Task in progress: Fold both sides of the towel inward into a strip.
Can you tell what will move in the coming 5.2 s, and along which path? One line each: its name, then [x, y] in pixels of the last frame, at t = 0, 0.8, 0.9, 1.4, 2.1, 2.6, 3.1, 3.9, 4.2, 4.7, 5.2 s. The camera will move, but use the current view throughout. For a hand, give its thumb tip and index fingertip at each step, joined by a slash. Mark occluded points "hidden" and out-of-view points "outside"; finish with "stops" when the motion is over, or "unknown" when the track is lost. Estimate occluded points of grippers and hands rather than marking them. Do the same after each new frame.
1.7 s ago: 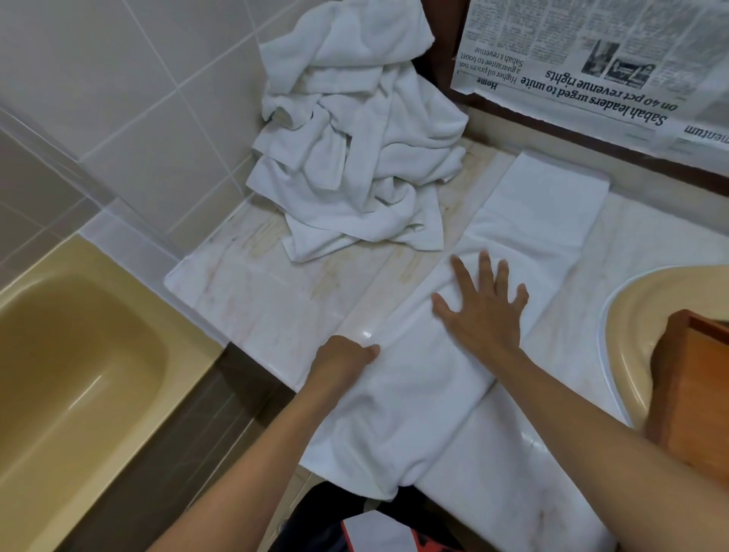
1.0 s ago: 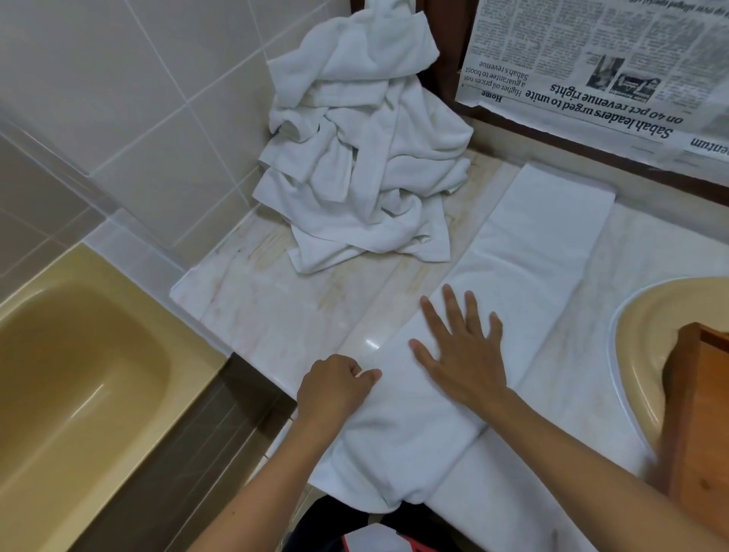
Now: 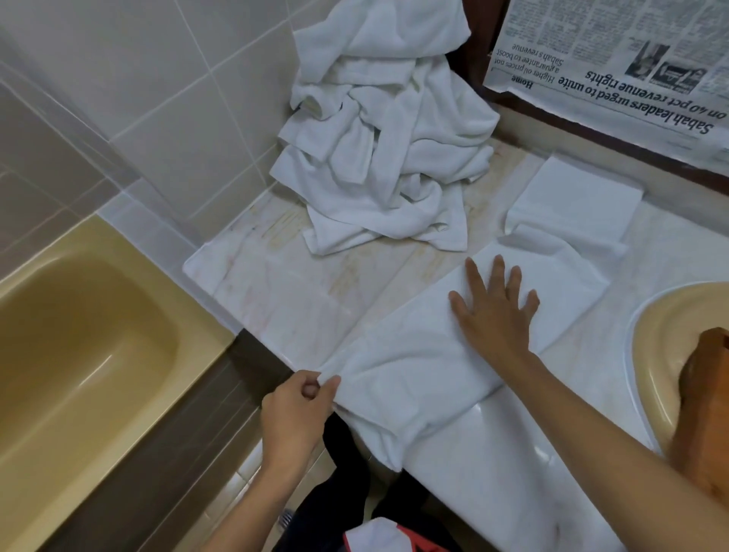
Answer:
white hand towel: [484, 316] [484, 317] [485, 317] [485, 312] [492, 303] [492, 304] [492, 303] [492, 305] [492, 305] [489, 307] [489, 310]
left hand: [336, 379]/[327, 386] [415, 373]/[426, 345] [447, 384]/[448, 352] [429, 376]/[409, 337] [410, 427]/[416, 406] [369, 432]/[404, 431] [350, 428]/[390, 420] [374, 415]/[386, 425] [401, 401]/[396, 414] [371, 441]/[382, 440] [378, 427]/[406, 421]
right hand: [456, 294]/[475, 261] [453, 300]/[474, 268] [460, 297]/[474, 267] [465, 296]/[476, 270] [468, 281]/[485, 254] stops

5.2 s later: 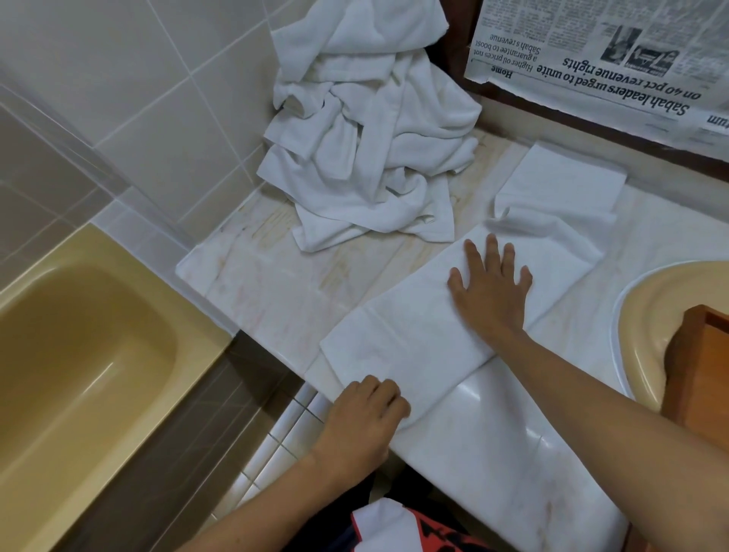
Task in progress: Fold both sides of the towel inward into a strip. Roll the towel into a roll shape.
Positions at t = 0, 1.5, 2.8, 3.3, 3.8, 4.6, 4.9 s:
white hand towel: [476, 298] [483, 312] [509, 326] [494, 336] [502, 342] stops
left hand: [371, 416]/[398, 410] [336, 371]/[341, 389] [404, 417]/[418, 409] [383, 421]/[397, 415] [389, 428]/[398, 414] [389, 424]/[394, 417] [397, 424]/[398, 412]
right hand: [458, 272]/[474, 244] [463, 291]/[477, 260] [481, 504]/[499, 456] [474, 488]/[469, 473] [486, 491]/[482, 481] [476, 511]/[474, 497] [479, 500]/[480, 488]

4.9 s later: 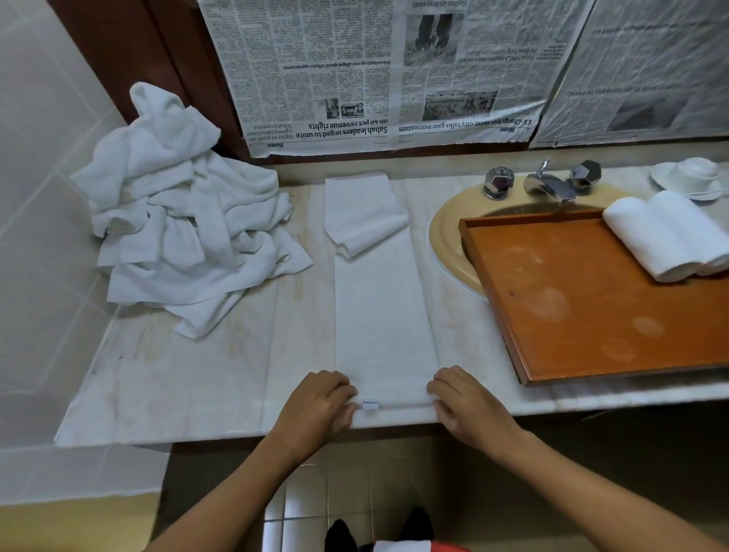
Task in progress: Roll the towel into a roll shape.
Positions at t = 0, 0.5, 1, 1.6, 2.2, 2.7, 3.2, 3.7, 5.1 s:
white hand towel: [380, 298] [379, 298] [378, 298] [378, 299] [378, 299] [379, 299] [378, 296] [373, 301] [369, 310]
left hand: [354, 403]/[351, 397] [344, 387]/[335, 390] [342, 387]/[334, 381] [342, 399]/[343, 391] [341, 377]/[338, 368] [353, 400]/[351, 384] [348, 372]/[347, 363] [340, 375]/[345, 368] [339, 384]/[340, 364]
right hand: [436, 408]/[430, 398] [426, 390]/[430, 386] [429, 397]/[426, 392] [428, 403]/[425, 389] [426, 377]/[432, 371] [423, 407]/[422, 387] [419, 375]/[421, 370] [420, 382]/[414, 373] [416, 376]/[415, 365]

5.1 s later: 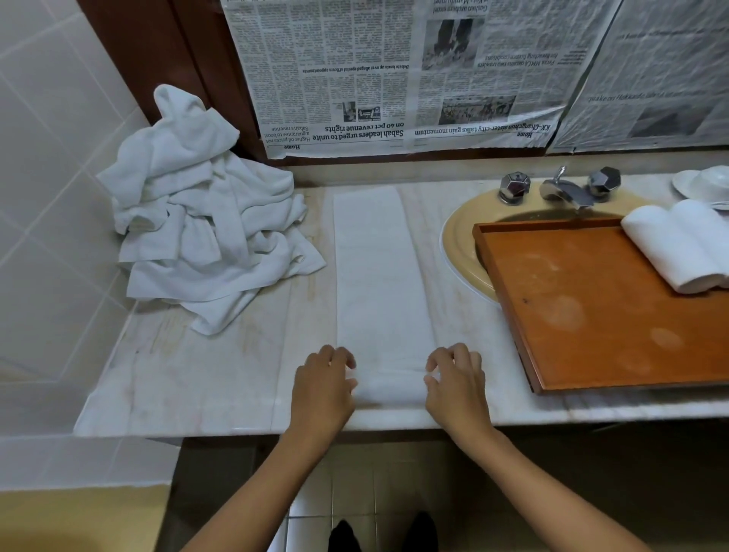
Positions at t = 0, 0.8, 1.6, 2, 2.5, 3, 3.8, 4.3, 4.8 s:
white hand towel: [382, 313] [382, 308] [382, 324] [380, 319] [383, 334] [384, 335] [386, 348] [385, 345] [385, 338]
left hand: [350, 386]/[352, 366] [358, 395]/[357, 368] [350, 393]/[352, 377] [346, 363]/[349, 360] [339, 372]/[345, 376] [362, 413]/[368, 385] [368, 397]/[368, 373] [363, 399]/[369, 370] [369, 406]/[363, 368]
right hand: [427, 380]/[426, 369] [412, 378]/[412, 355] [417, 410]/[410, 392] [419, 418]/[408, 376] [429, 385]/[401, 369] [408, 421]/[407, 388] [407, 381]/[400, 370] [400, 406]/[411, 375] [398, 366]/[398, 345]

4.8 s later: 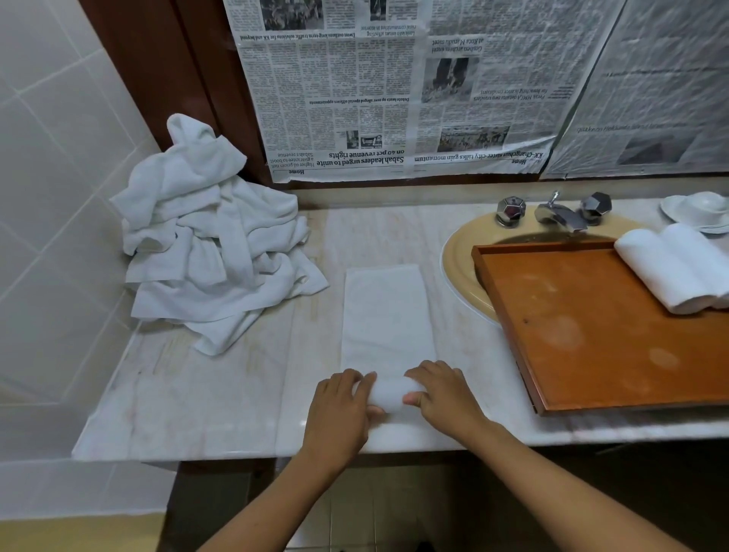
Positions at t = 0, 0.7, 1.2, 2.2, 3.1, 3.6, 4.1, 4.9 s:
white hand towel: [388, 359] [387, 369] [389, 368] [393, 378] [398, 399] [401, 398] [404, 399] [404, 391]
left hand: [374, 428]/[367, 388] [375, 390]/[371, 367] [378, 446]/[369, 391] [383, 443]/[375, 393] [393, 396]/[389, 385] [382, 440]/[386, 390] [396, 400]/[391, 376] [399, 410]/[387, 378]
right hand: [402, 386]/[402, 366] [397, 440]/[406, 403] [414, 441]/[406, 395] [402, 442]/[407, 400] [402, 397]/[405, 380] [401, 435]/[418, 397] [406, 420]/[416, 377] [410, 428]/[420, 374]

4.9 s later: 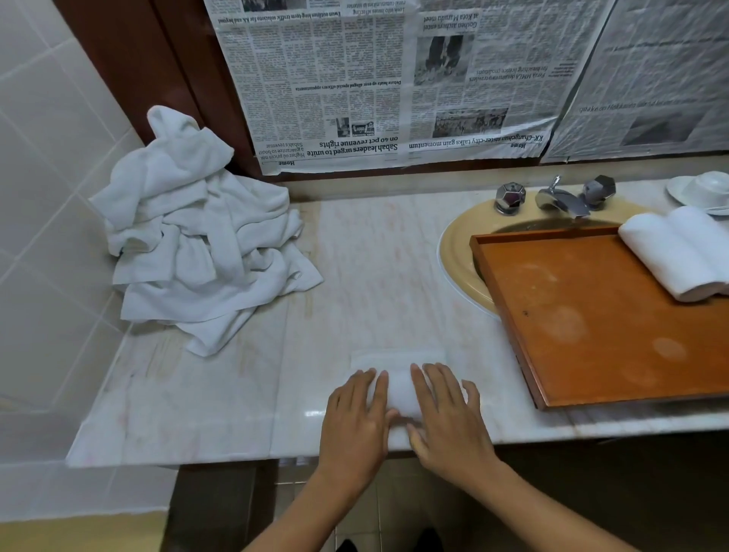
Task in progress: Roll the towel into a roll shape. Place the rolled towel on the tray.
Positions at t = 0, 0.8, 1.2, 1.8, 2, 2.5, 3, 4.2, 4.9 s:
white hand towel: [400, 389] [400, 356] [399, 384] [444, 427] [523, 386] [648, 293] [623, 256] [643, 245] hidden
left hand: [395, 409]/[383, 377] [383, 326]/[381, 339] [386, 356]/[386, 364] [389, 371]/[406, 360] [412, 368]/[408, 356] [532, 302]/[515, 271] [519, 277]/[502, 260] [522, 280]/[506, 263] [336, 367]/[337, 356]
right hand: [407, 426]/[417, 371] [394, 374]/[403, 339] [389, 408]/[414, 379] [430, 447]/[465, 425] [502, 395]/[531, 372] [638, 288]/[663, 284] [614, 255]/[641, 243] [609, 295]/[624, 263] [404, 341]/[406, 308]

